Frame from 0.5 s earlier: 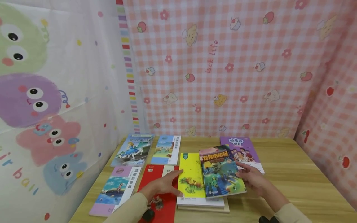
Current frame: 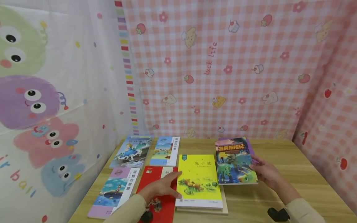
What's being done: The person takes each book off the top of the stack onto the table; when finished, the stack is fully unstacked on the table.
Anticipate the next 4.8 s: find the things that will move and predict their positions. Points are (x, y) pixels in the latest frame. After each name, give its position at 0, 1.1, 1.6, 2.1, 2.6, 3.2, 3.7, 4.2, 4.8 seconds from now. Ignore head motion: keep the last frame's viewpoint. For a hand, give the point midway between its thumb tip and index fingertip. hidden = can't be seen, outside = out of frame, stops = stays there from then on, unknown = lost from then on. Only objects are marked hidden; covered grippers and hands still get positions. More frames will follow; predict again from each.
dark illustrated comic book: (235, 161) hidden hidden (272, 155) stops
yellow book: (199, 180) (199, 180) (199, 180) (199, 180) (199, 180) (204, 182) (216, 185) (227, 189) (251, 197)

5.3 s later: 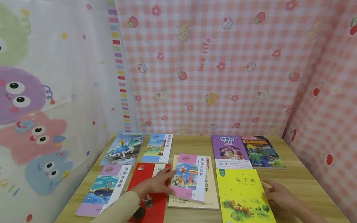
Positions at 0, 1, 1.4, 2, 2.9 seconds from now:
pink and white book with colorful cover picture: (189, 177) (189, 177) (190, 177) (189, 175) (217, 173)
right hand: (258, 183) (207, 169) (205, 167) (203, 166) (224, 162)

